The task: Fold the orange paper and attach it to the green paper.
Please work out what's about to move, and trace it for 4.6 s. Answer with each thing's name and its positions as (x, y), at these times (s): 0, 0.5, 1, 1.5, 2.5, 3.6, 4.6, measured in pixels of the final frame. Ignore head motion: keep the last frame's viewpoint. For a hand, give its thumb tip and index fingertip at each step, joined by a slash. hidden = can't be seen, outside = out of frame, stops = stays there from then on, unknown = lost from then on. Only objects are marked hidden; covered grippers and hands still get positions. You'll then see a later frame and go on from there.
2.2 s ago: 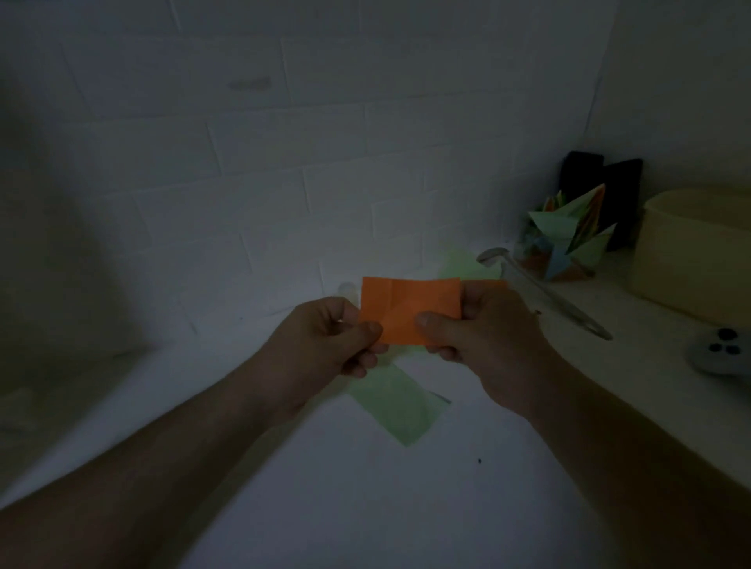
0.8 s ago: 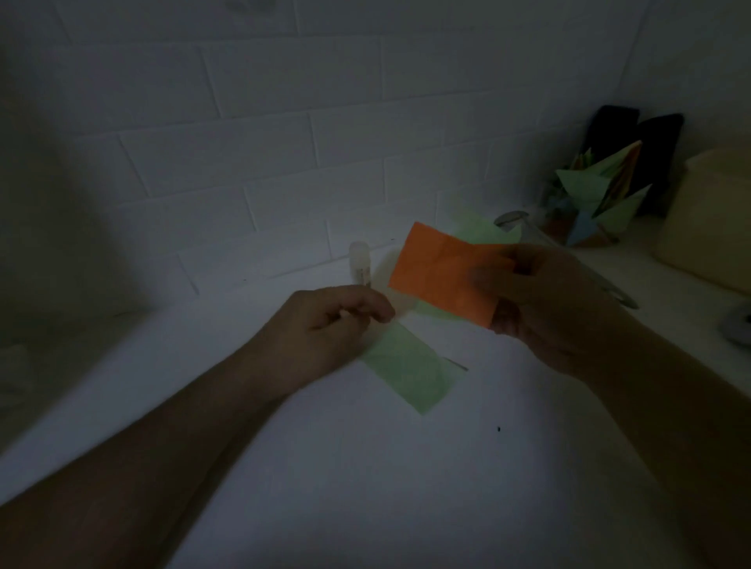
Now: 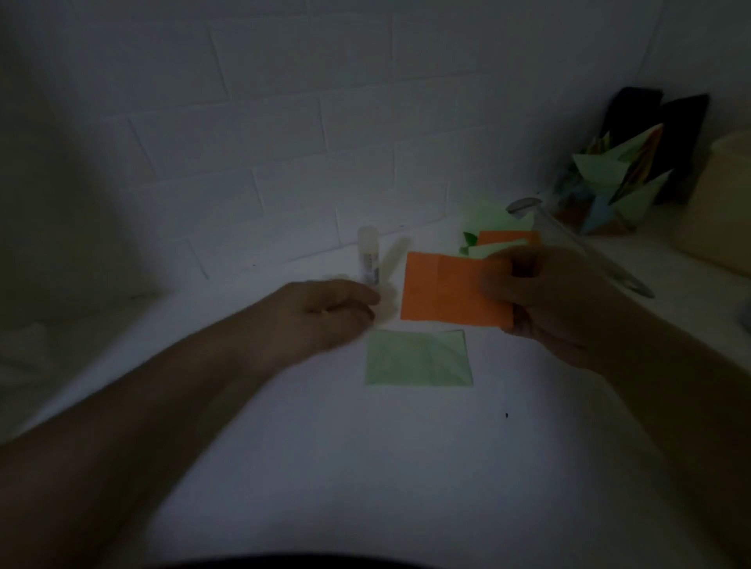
orange paper rectangle: (458, 290) (421, 328) (425, 339) (419, 344) (417, 352) (411, 315) (415, 310)
left hand: (370, 320)/(381, 306) (375, 313)/(378, 301) (378, 322)/(380, 307) (353, 318)/(373, 311) (374, 337)/(373, 327) (373, 301)/(363, 274) (381, 306)/(358, 264)
right hand: (475, 279)/(475, 274) (436, 314)/(441, 301) (450, 322)/(461, 327) (442, 332)/(455, 334) (434, 330)/(453, 331) (442, 294)/(453, 290) (448, 293)/(450, 287)

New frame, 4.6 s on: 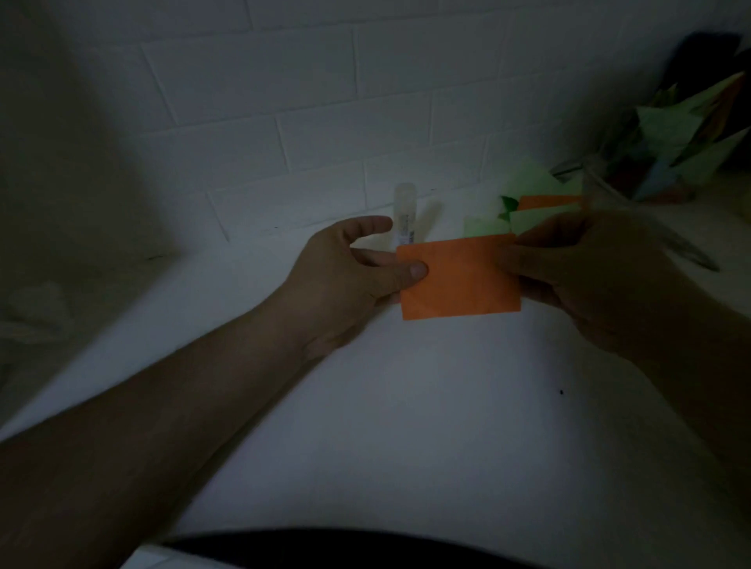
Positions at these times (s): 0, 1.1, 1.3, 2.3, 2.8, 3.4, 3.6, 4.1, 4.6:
orange paper rectangle: (460, 277) (480, 270) (467, 271) (477, 269) (471, 299) (473, 321) (478, 321) (468, 322) (468, 322)
left hand: (423, 271)/(396, 226) (450, 272)/(436, 227) (434, 260)/(430, 232) (451, 296)/(462, 275) (431, 304)/(448, 248) (428, 329)/(465, 333) (454, 336)/(479, 328) (425, 389)/(444, 325) (382, 363)/(400, 337)
right hand: (498, 258)/(501, 252) (478, 241)/(488, 236) (488, 264)/(495, 258) (489, 228)/(490, 232) (501, 273)/(500, 254) (483, 326)/(486, 331) (483, 331)/(494, 341) (539, 403)/(488, 312) (520, 392)/(482, 327)

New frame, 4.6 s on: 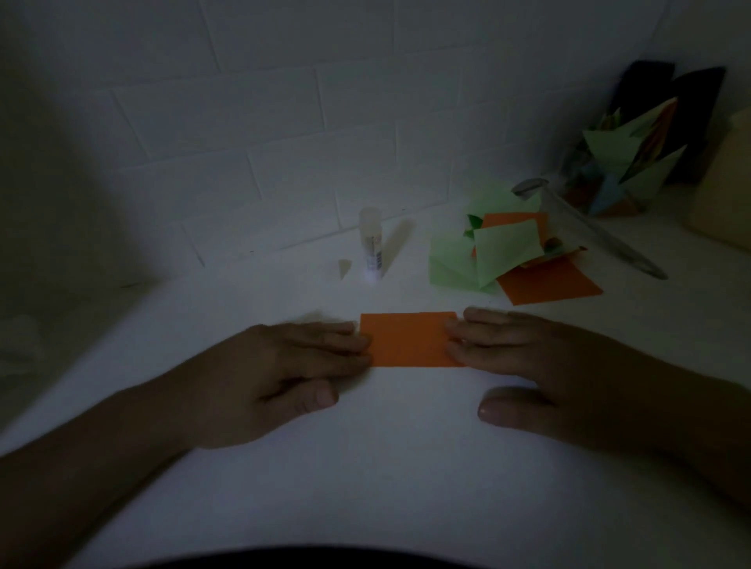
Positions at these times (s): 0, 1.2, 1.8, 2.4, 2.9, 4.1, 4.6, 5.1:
orange paper rectangle: (411, 339) (415, 342) (413, 341) (415, 346) (424, 331) (432, 343) (421, 333) (423, 327)
light green paper rectangle: hidden hidden hidden hidden (391, 333) (431, 307) (417, 294) (421, 295)
left hand: (343, 380)/(366, 353) (383, 348)/(391, 335) (368, 356)/(386, 321) (367, 376)/(390, 318) (370, 310)/(379, 311) (388, 329)/(381, 314) (381, 320)/(387, 298) (382, 303)/(366, 311)
right hand: (476, 402)/(442, 341) (447, 357)/(438, 348) (454, 357)/(433, 335) (444, 385)/(429, 317) (437, 363)/(432, 338) (468, 281)/(477, 320) (450, 305)/(440, 296) (462, 282)/(473, 307)

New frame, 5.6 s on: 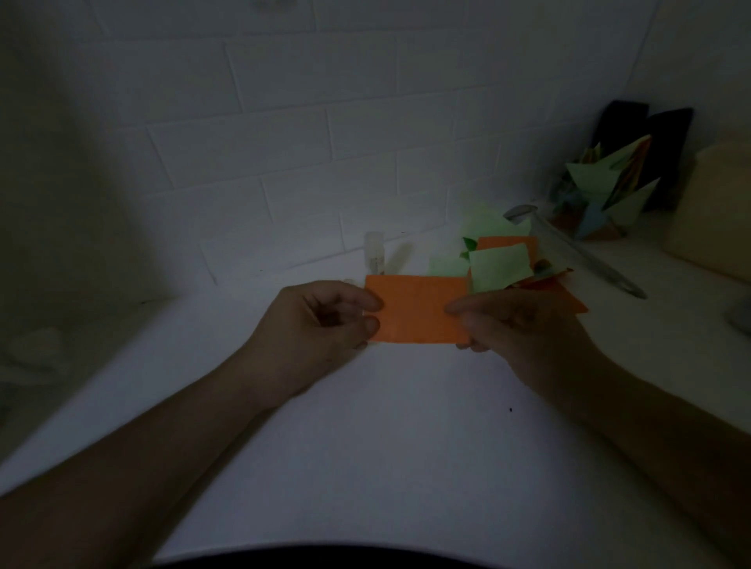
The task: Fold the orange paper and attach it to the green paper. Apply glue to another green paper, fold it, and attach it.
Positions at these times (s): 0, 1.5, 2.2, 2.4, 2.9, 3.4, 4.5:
orange paper rectangle: (417, 309) (429, 314) (288, 319) (280, 328) (288, 314) stops
light green creased paper: (448, 266) (448, 266) (448, 266) (448, 266) (448, 266) (469, 280) (421, 375)
light green paper sheet: (500, 266) (500, 266) (500, 266) (500, 266) (500, 266) (513, 258) (475, 341)
left hand: (371, 325)/(377, 308) (377, 332)/(389, 297) (267, 305)/(273, 295) (266, 305)/(275, 300) (312, 259)/(323, 255) (454, 303)/(452, 307) (408, 390)/(423, 371)
right hand: (450, 320)/(448, 311) (462, 328)/(472, 321) (316, 325)/(306, 326) (308, 336)/(314, 344) (459, 292)/(445, 280) (523, 266)/(523, 262) (465, 373)/(443, 352)

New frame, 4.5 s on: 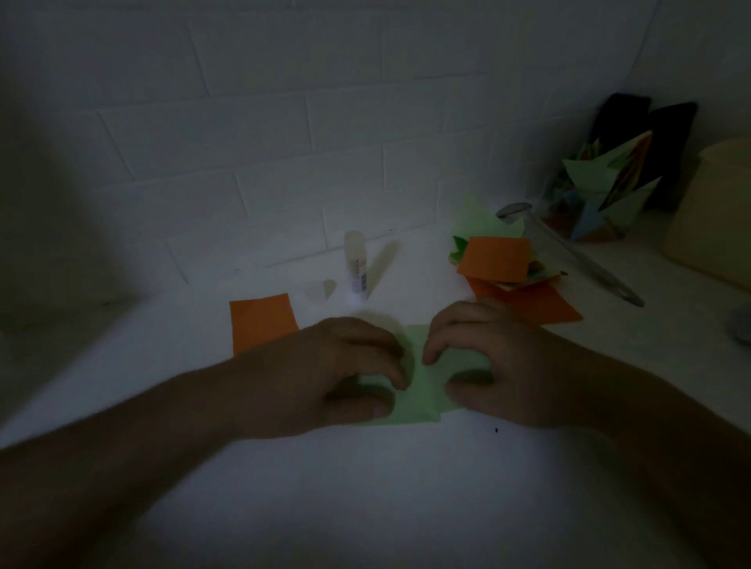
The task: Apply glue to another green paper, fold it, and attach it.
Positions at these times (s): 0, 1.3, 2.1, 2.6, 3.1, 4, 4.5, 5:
light green creased paper: (399, 393) (393, 378) (395, 378) (396, 394) (398, 395) (393, 374) (387, 376) (393, 374)
light green paper sheet: (455, 366) (481, 379) stops
white glue stick: (357, 266) (404, 266) (420, 292) (386, 348) (386, 349) (396, 306) (411, 352) (418, 290)
left hand: (386, 408)/(404, 386) (358, 368)/(375, 358) (365, 413)/(378, 349) (369, 414)/(375, 348) (368, 414)/(376, 353) (368, 415)/(374, 334) stops
right hand: (447, 390)/(425, 366) (400, 261)/(396, 250) (406, 267)/(405, 290) (365, 334)/(380, 351) (363, 341)/(381, 355) (375, 298)/(390, 314) (384, 340)/(406, 357) (395, 269)/(411, 293)

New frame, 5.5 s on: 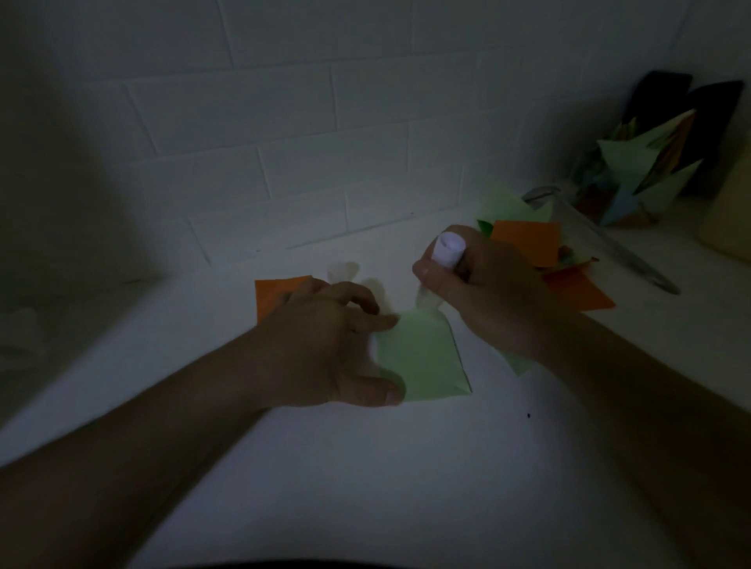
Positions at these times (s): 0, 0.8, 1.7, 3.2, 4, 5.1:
white glue stick: (439, 271) (436, 284) (425, 286) (453, 291) (436, 328) (448, 345)
right hand: (419, 261)/(436, 275) (414, 277)/(426, 286) (402, 278)/(423, 282) (431, 272)/(450, 306) (414, 312)/(422, 334) (416, 340)/(430, 357)

